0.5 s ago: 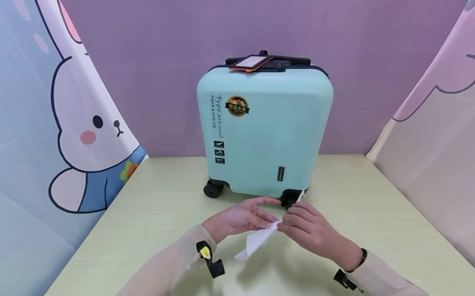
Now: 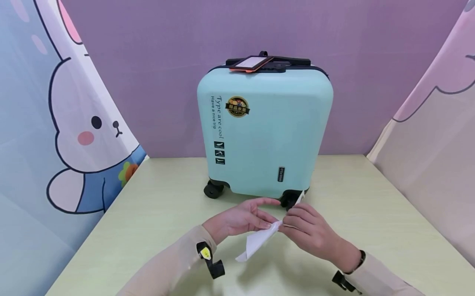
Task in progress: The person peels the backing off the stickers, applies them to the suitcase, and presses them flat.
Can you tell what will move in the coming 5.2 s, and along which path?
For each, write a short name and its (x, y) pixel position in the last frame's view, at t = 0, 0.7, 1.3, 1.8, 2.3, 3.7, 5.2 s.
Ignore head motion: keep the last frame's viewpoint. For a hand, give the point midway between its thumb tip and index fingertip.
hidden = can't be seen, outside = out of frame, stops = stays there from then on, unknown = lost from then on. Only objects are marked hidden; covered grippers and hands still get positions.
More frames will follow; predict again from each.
round gold and black sticker: hidden (274, 233) (275, 234) (275, 233) (276, 233) (279, 231) (275, 216)
left hand: (275, 215) (268, 214) (264, 215) (262, 215) (259, 216) (251, 219) (254, 214)
right hand: (280, 230) (279, 227) (279, 228) (275, 228) (274, 227) (279, 222) (277, 206)

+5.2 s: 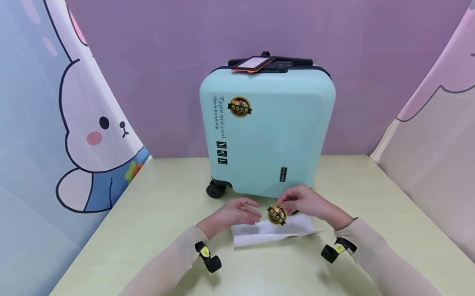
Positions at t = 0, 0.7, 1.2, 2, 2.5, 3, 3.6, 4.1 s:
round gold and black sticker: (277, 215) (273, 208) (273, 207) (270, 200) (269, 194) (269, 185) (271, 175) (269, 165)
left hand: (256, 213) (264, 213) (264, 214) (262, 207) (260, 201) (260, 193) (261, 182) (260, 173)
right hand: (279, 206) (277, 199) (275, 198) (276, 188) (275, 181) (275, 172) (275, 162) (274, 150)

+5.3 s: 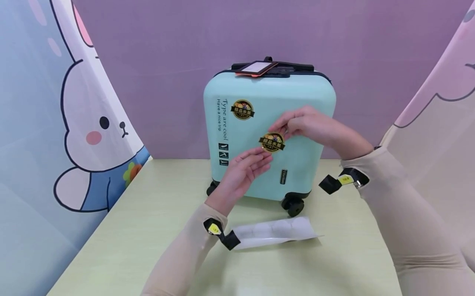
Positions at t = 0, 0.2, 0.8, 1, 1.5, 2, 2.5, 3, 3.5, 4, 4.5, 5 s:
round gold and black sticker: (272, 142) (272, 139) (273, 125) (273, 121) (271, 116) stops
left hand: (262, 153) (263, 148) (264, 139) (263, 137) (264, 132) (263, 130) (263, 130) (262, 130) (262, 130) (261, 133) (256, 138) (255, 141)
right hand: (276, 129) (276, 125) (277, 113) (275, 110) (275, 107) (273, 109) (276, 111) (277, 113) (281, 108) (282, 103) (274, 108) (270, 106)

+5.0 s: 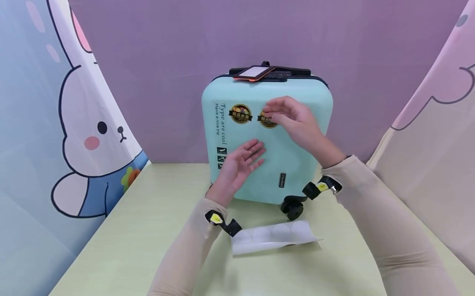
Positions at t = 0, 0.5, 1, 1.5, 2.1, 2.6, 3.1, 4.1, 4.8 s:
left hand: (253, 144) (252, 145) (250, 146) (250, 146) (248, 150) (250, 161) (256, 176) (268, 212) (274, 230)
right hand: (267, 109) (261, 122) (272, 120) (280, 108) (283, 116) (281, 138) (281, 158) (282, 196) (282, 222)

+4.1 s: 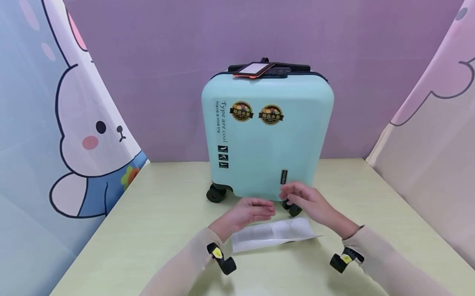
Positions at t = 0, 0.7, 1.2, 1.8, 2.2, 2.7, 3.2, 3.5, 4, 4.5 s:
round gold and black sticker: hidden hidden hidden hidden (291, 236) (292, 225) (291, 220) (288, 222) hidden hidden
left hand: (270, 208) (276, 226) (279, 235) (277, 236) (278, 229) (278, 217) (278, 213) (278, 213) (279, 216) (279, 217)
right hand: (284, 192) (284, 218) (285, 226) (288, 220) (288, 214) (290, 215) (284, 219) stops

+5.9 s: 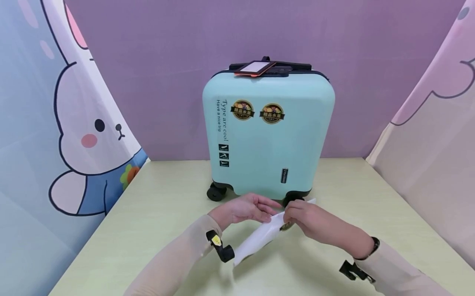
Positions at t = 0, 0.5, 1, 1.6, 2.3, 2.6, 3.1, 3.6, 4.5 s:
white sticker backing sheet: (272, 228) (272, 234) (271, 238) (271, 240) (268, 242) stops
round gold and black sticker: (286, 225) (288, 228) (290, 231) (292, 232) (293, 231) (292, 229) (292, 228) (292, 225) (289, 208)
left hand: (274, 214) (274, 215) (273, 218) (272, 219) (264, 216) (260, 215) (256, 213) (258, 208) (270, 205)
right hand: (287, 223) (287, 224) (287, 225) (287, 226) (289, 222) (288, 219) (288, 218) (289, 216) (287, 198)

